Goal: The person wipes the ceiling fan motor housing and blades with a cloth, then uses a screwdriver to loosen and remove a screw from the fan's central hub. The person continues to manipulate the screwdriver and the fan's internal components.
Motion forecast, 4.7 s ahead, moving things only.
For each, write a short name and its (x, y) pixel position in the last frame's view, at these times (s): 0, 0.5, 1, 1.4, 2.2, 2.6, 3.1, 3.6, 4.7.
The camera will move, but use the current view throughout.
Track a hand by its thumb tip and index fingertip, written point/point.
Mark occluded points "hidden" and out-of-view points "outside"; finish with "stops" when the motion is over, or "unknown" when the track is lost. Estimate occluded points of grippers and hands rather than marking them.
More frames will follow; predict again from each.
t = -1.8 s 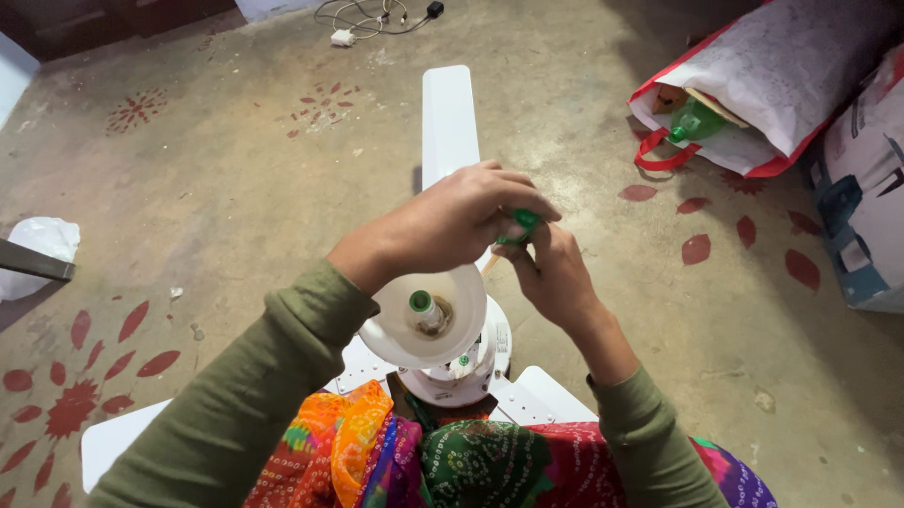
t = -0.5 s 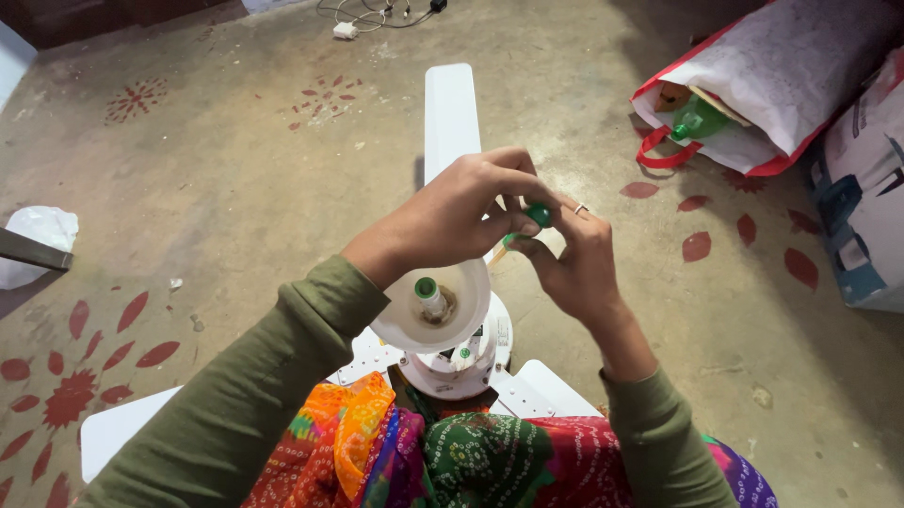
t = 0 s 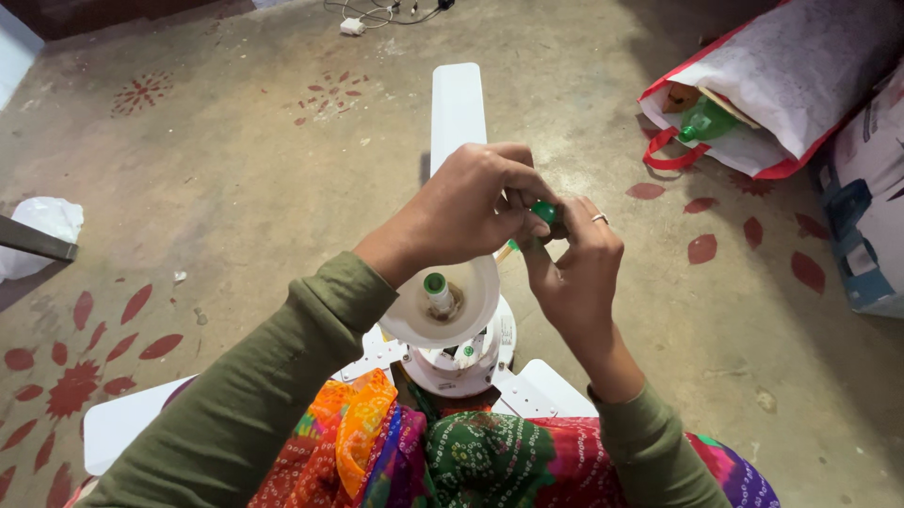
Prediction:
green-handled screwdriver: (533, 224) (532, 222) (539, 230) (522, 235) (513, 247) (535, 235) (541, 232) (520, 241) (540, 228)
left hand: (535, 223)/(552, 201) (557, 190)/(548, 167) (550, 186)/(531, 194) (546, 185)/(532, 192) (547, 187)/(528, 195) (548, 169)/(523, 187) (549, 189)/(533, 196) (530, 198)/(530, 204) (520, 210)/(534, 210)
right hand: (523, 227)/(537, 211) (530, 216)/(555, 183) (541, 214)/(565, 203) (529, 226)/(539, 205) (521, 246)/(523, 231) (533, 220)/(555, 199) (544, 210)/(572, 212) (529, 229)/(538, 206) (567, 209)/(567, 186)

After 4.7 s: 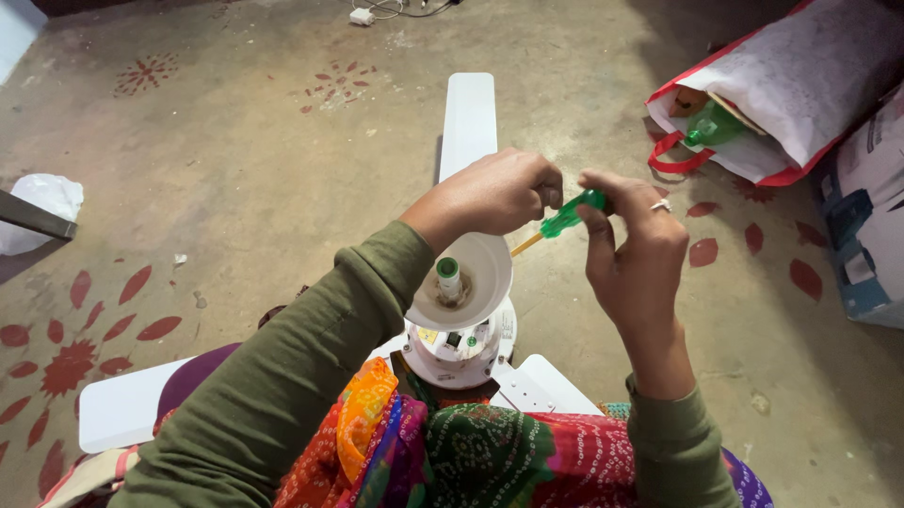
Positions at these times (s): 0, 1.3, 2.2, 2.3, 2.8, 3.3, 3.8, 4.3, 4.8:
green-handled screwdriver: (558, 222) (549, 217) (525, 238) (541, 221) (548, 230) stops
left hand: (536, 203)/(549, 204) (539, 222)/(538, 216) (538, 215)/(544, 202) (529, 212)/(547, 205) (532, 225)/(539, 210) (526, 233)/(538, 220) (531, 242)/(538, 219) (529, 240)/(549, 213) (536, 247)/(539, 215)
right hand: (586, 203)/(588, 180) (560, 205)/(575, 177) (534, 235)/(538, 210) (556, 212)/(555, 186) (548, 205)/(585, 201) (556, 218)/(561, 201) (543, 213)/(574, 202) (564, 209)/(567, 189) (542, 215)/(572, 214)

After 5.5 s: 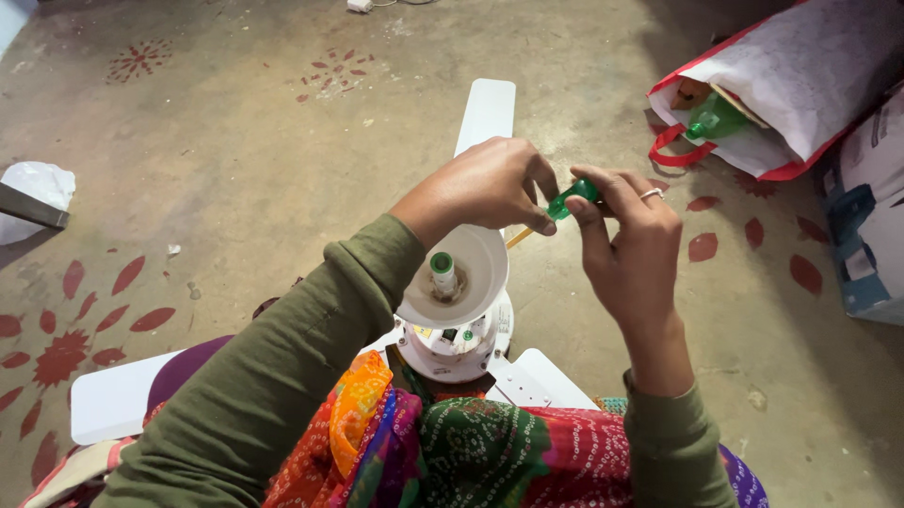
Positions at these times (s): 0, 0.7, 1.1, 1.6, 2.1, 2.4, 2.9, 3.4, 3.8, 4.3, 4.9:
left hand: (546, 233)/(553, 199) (542, 245)/(546, 214) (542, 238)/(533, 210) (543, 249)/(539, 217) (550, 241)/(541, 210) (552, 249)/(548, 217) (558, 247)/(543, 213) (559, 235)/(551, 214) (557, 236)/(548, 212) (542, 246)/(555, 220) (563, 227)/(569, 202)
right hand: (573, 197)/(576, 171) (549, 208)/(569, 194) (554, 207)/(569, 181) (553, 214)/(572, 196) (549, 215)/(574, 187) (559, 217)/(577, 198) (554, 223)/(586, 190) (563, 210)/(593, 194) (560, 212)/(588, 190) (561, 223)/(571, 202) (562, 208)/(582, 188)

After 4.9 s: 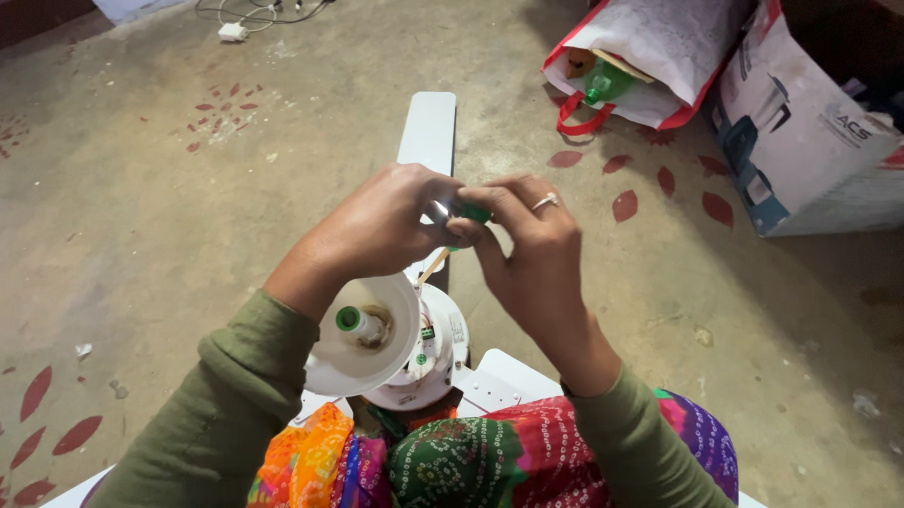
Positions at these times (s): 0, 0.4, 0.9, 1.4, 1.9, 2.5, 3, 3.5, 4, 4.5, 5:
green-handled screwdriver: (462, 226) (461, 219) (469, 208) (458, 213) (467, 223) (456, 221) (455, 224) (451, 223) (443, 224) (424, 198) (412, 232)
white fan blade: (425, 157) (425, 157) (425, 157) (425, 157) (425, 157) (425, 157) (425, 157) (344, 168) (319, 180) (327, 174) (336, 160)
left hand: (466, 233)/(467, 206) (461, 234)/(460, 210) (450, 238)/(455, 213) (451, 229)/(457, 211) (461, 240)/(452, 219) (461, 248)/(449, 220) (456, 248)/(441, 223) (457, 246)/(439, 221) (452, 243)/(443, 216) (422, 215)/(436, 169) (397, 190)/(405, 166)
right hand: (455, 218)/(468, 193) (455, 230)/(473, 143) (453, 233)/(420, 159) (443, 218)/(459, 179) (449, 220)/(475, 208) (442, 222)/(456, 198) (439, 223)/(464, 212) (440, 227)/(456, 200) (437, 225)/(449, 206) (423, 205)/(418, 173) (436, 153)/(426, 202)

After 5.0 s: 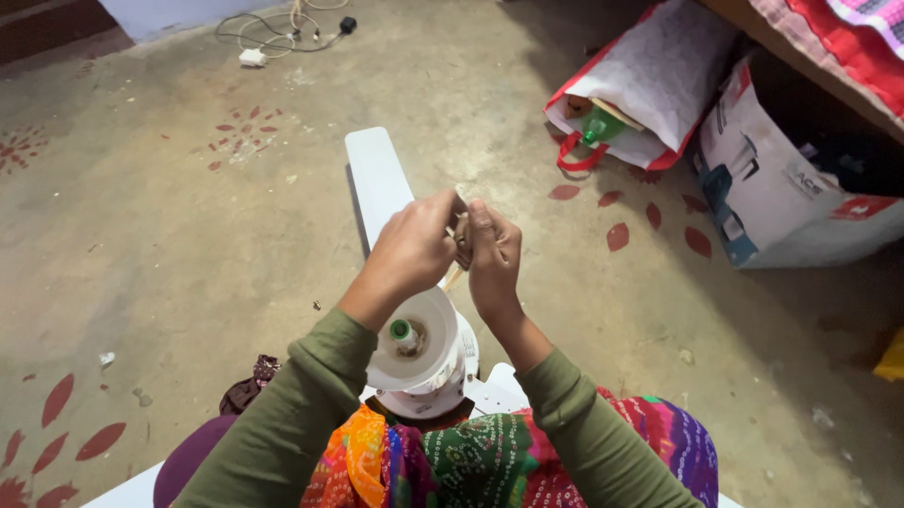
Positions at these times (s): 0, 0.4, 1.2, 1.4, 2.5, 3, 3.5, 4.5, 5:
green-handled screwdriver: (459, 265) (459, 269) (461, 266) (458, 271) (462, 265) (477, 269) (456, 272) (473, 272) (492, 266)
white fan blade: (384, 200) (381, 195) (369, 206) stops
left hand: (449, 232)/(455, 213) (446, 226)/(449, 223) (443, 236)/(451, 223) (446, 236)/(453, 233) (436, 241)/(443, 223) (431, 240)/(447, 228) stops
right hand: (482, 206)/(471, 242) (466, 205)/(472, 245) (475, 194)/(469, 248) (460, 199)/(466, 246) (452, 225)/(468, 220) (471, 255)/(506, 244) (466, 258)/(478, 255) (488, 262)/(485, 251) (514, 271)/(516, 264)

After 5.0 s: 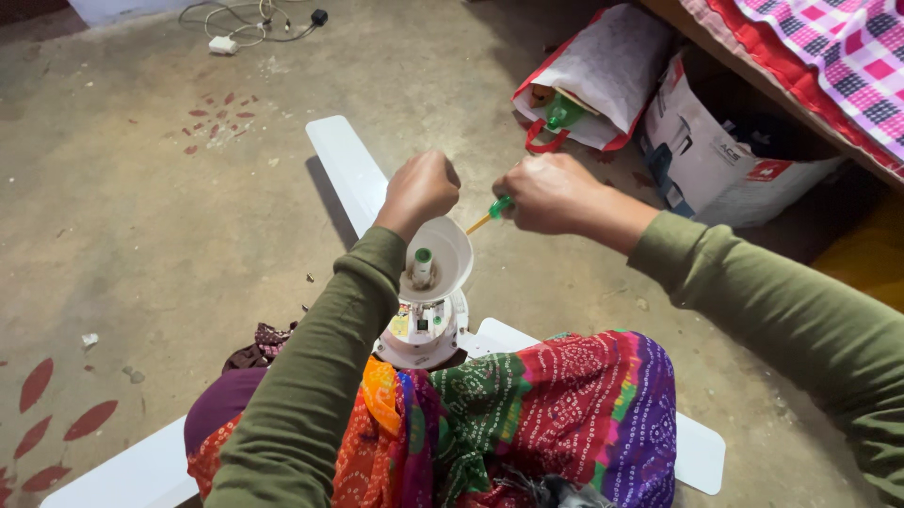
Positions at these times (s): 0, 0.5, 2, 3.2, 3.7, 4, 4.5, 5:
green-handled screwdriver: (497, 209) (487, 222) (486, 225) (478, 223) (468, 222) (472, 220) (478, 216) hidden
left hand: (443, 191)/(456, 187) (459, 208)/(454, 199) (458, 211)/(455, 198) (456, 207)/(454, 196) (448, 190)/(449, 182) (446, 187)/(445, 181) stops
right hand: (516, 211)/(516, 206) (501, 227)/(502, 223) (501, 229)/(502, 223) (488, 230)/(490, 221) (478, 219)/(473, 216) (479, 225)/(473, 223) (476, 207)/(501, 200) (467, 229)/(469, 225)

